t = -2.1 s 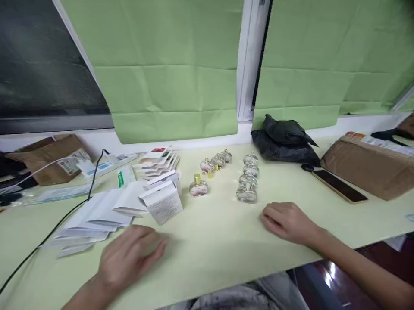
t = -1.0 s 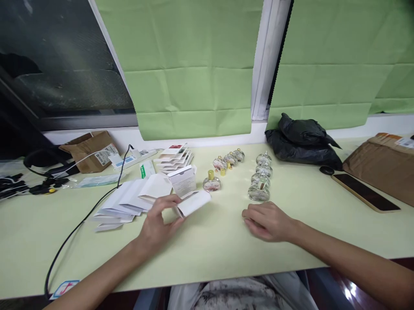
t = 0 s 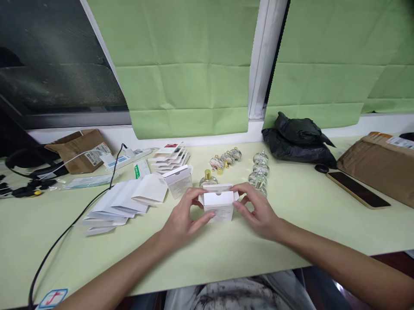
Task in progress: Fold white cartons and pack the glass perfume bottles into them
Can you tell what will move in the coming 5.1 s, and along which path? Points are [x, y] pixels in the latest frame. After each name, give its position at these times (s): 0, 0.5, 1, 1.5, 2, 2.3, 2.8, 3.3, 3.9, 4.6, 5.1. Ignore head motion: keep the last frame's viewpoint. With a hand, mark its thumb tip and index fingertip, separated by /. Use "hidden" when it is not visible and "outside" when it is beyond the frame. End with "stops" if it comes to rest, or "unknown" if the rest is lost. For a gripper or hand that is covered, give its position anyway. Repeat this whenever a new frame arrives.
round glass perfume bottle with silver cap: [259, 189] [259, 189] [259, 189] [259, 189] [259, 189] [259, 189] [259, 189] [259, 189] [259, 189] [250, 192] [245, 192]
left hand: [210, 212]/[206, 193] [206, 210]/[205, 201] [203, 207]/[206, 200] [204, 206]/[209, 199] [204, 215]/[211, 210] [208, 210]/[210, 209] [209, 210]/[206, 198] [208, 209]/[204, 197] [207, 208]/[207, 195] stops
right hand: [235, 205]/[231, 193] [240, 204]/[233, 197] [239, 202]/[232, 196] [235, 205]/[232, 200] [243, 212]/[231, 212] [239, 212]/[231, 208] [238, 213]/[230, 209] [240, 216]/[230, 208] [264, 175]/[263, 168] [254, 191]/[252, 180] [248, 190]/[246, 183]

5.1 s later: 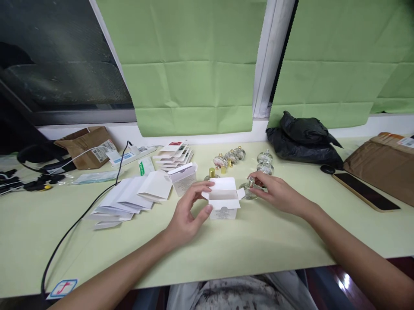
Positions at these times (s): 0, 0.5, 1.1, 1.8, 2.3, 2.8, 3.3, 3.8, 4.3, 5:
round glass perfume bottle with silver cap: [249, 190] [249, 176] [240, 167] [220, 189] [217, 196] [219, 199] [223, 199] [222, 196] [221, 197] hidden
left hand: [210, 205]/[212, 194] [210, 205]/[212, 194] [210, 204]/[212, 193] [215, 206]/[209, 191] [215, 208]/[210, 192] [216, 209]/[210, 193] [219, 213]/[207, 188] [217, 208]/[209, 192] [222, 215]/[208, 193] [210, 206]/[206, 196]
right hand: [252, 189]/[250, 182] [250, 170]/[247, 159] [248, 159]/[250, 149] [229, 193]/[224, 178] [226, 200]/[220, 194] [228, 202]/[229, 207] [238, 199]/[240, 185] [238, 208]/[242, 185] [230, 213]/[239, 186] [236, 193]/[238, 183]

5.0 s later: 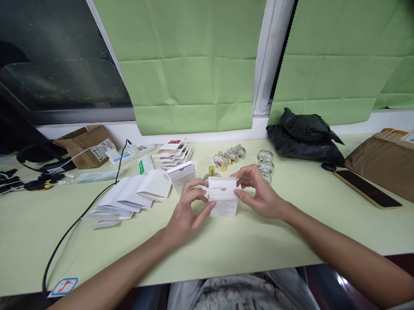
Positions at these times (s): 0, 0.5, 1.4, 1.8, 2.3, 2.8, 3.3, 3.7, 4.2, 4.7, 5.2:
left hand: [210, 204]/[206, 194] [211, 204]/[214, 193] [209, 201]/[215, 195] [209, 201]/[216, 195] [209, 203]/[215, 197] [210, 205]/[214, 199] [220, 216]/[220, 187] [216, 206]/[219, 184] [217, 203]/[217, 183] stops
right hand: [236, 191]/[239, 180] [239, 195]/[232, 193] [238, 199]/[237, 185] [239, 199]/[241, 183] [239, 197]/[229, 194] [237, 203]/[230, 199] [236, 210]/[225, 199] [235, 197]/[226, 187] [233, 192]/[227, 183] [234, 192]/[227, 182] [236, 195]/[227, 184]

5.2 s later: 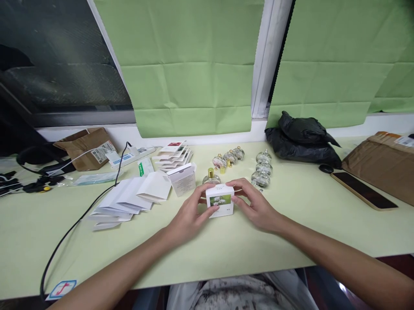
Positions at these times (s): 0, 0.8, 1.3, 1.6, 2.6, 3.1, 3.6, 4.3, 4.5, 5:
white carton with green flower picture: [220, 201] [203, 208] [165, 206] stops
white carton with printed text: [182, 179] [182, 179] [182, 179] [182, 179] [202, 161] [224, 195] [226, 197] stops
left hand: [216, 207]/[215, 187] [196, 216]/[200, 195] [159, 213]/[160, 192] [156, 196]/[147, 177] [200, 165]/[201, 146] [225, 199]/[218, 179] [214, 200]/[214, 188] [214, 205]/[217, 195] [213, 205]/[217, 196] [217, 205]/[217, 196]
right hand: [235, 197]/[226, 186] [230, 208]/[225, 185] [234, 197]/[227, 184] [234, 197]/[228, 184] [243, 187]/[241, 173] [238, 198]/[239, 186] [240, 199]/[241, 182] [240, 200]/[241, 182] [242, 199]/[238, 189] [238, 198]/[233, 186]

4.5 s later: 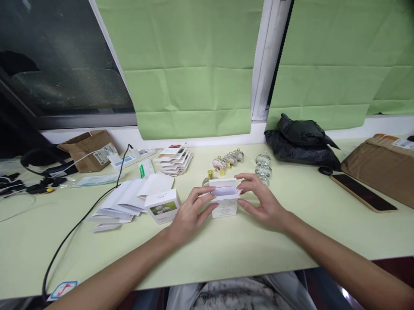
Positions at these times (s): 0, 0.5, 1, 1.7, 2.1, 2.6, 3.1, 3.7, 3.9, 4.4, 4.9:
white carton with printed text: [224, 201] [224, 201] [225, 201] [228, 210] [221, 205] [224, 208] [222, 202] stops
pink glass perfume bottle with gold cap: [210, 179] [210, 179] [210, 179] [210, 179] [210, 179] [215, 182] [241, 158] [216, 182] [216, 183] [217, 189] [214, 194]
left hand: [213, 206]/[217, 197] [217, 206]/[217, 198] [216, 207]/[212, 193] [215, 219]/[210, 202] [209, 210]/[214, 201] [208, 213]/[220, 204] [212, 205]/[217, 195] [211, 208]/[220, 199] [212, 208]/[218, 200] [213, 207]/[214, 200] [215, 208]/[207, 196]
right hand: [242, 201]/[238, 191] [237, 200]/[232, 188] [254, 188]/[248, 181] [254, 178]/[254, 171] [217, 188]/[215, 164] [213, 185]/[213, 168] [247, 158]/[255, 136] [232, 182]/[234, 160] [230, 182]/[231, 161] [228, 191]/[222, 183] [226, 194]/[221, 197]

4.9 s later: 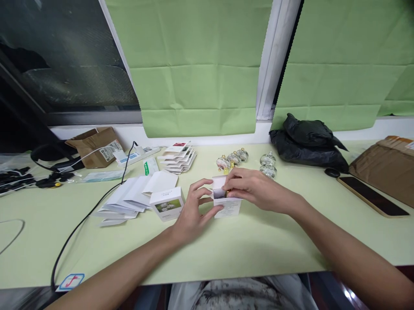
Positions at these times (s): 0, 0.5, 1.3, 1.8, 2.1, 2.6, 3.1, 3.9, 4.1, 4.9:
left hand: [219, 207]/[212, 195] [219, 206]/[208, 193] [215, 207]/[212, 197] [215, 206]/[207, 192] [214, 205]/[212, 192] [215, 205]/[220, 199] [212, 201]/[219, 196] [213, 200]/[220, 195] [216, 205]/[221, 200] [218, 213]/[218, 192]
right hand: [231, 194]/[225, 197] [231, 194]/[224, 197] [244, 196]/[239, 194] [241, 196]/[233, 194] [240, 195]/[233, 194] [238, 194]/[244, 184] [242, 193]/[237, 194] [239, 196]/[234, 193] [239, 199]/[235, 199] [232, 212]/[226, 188]

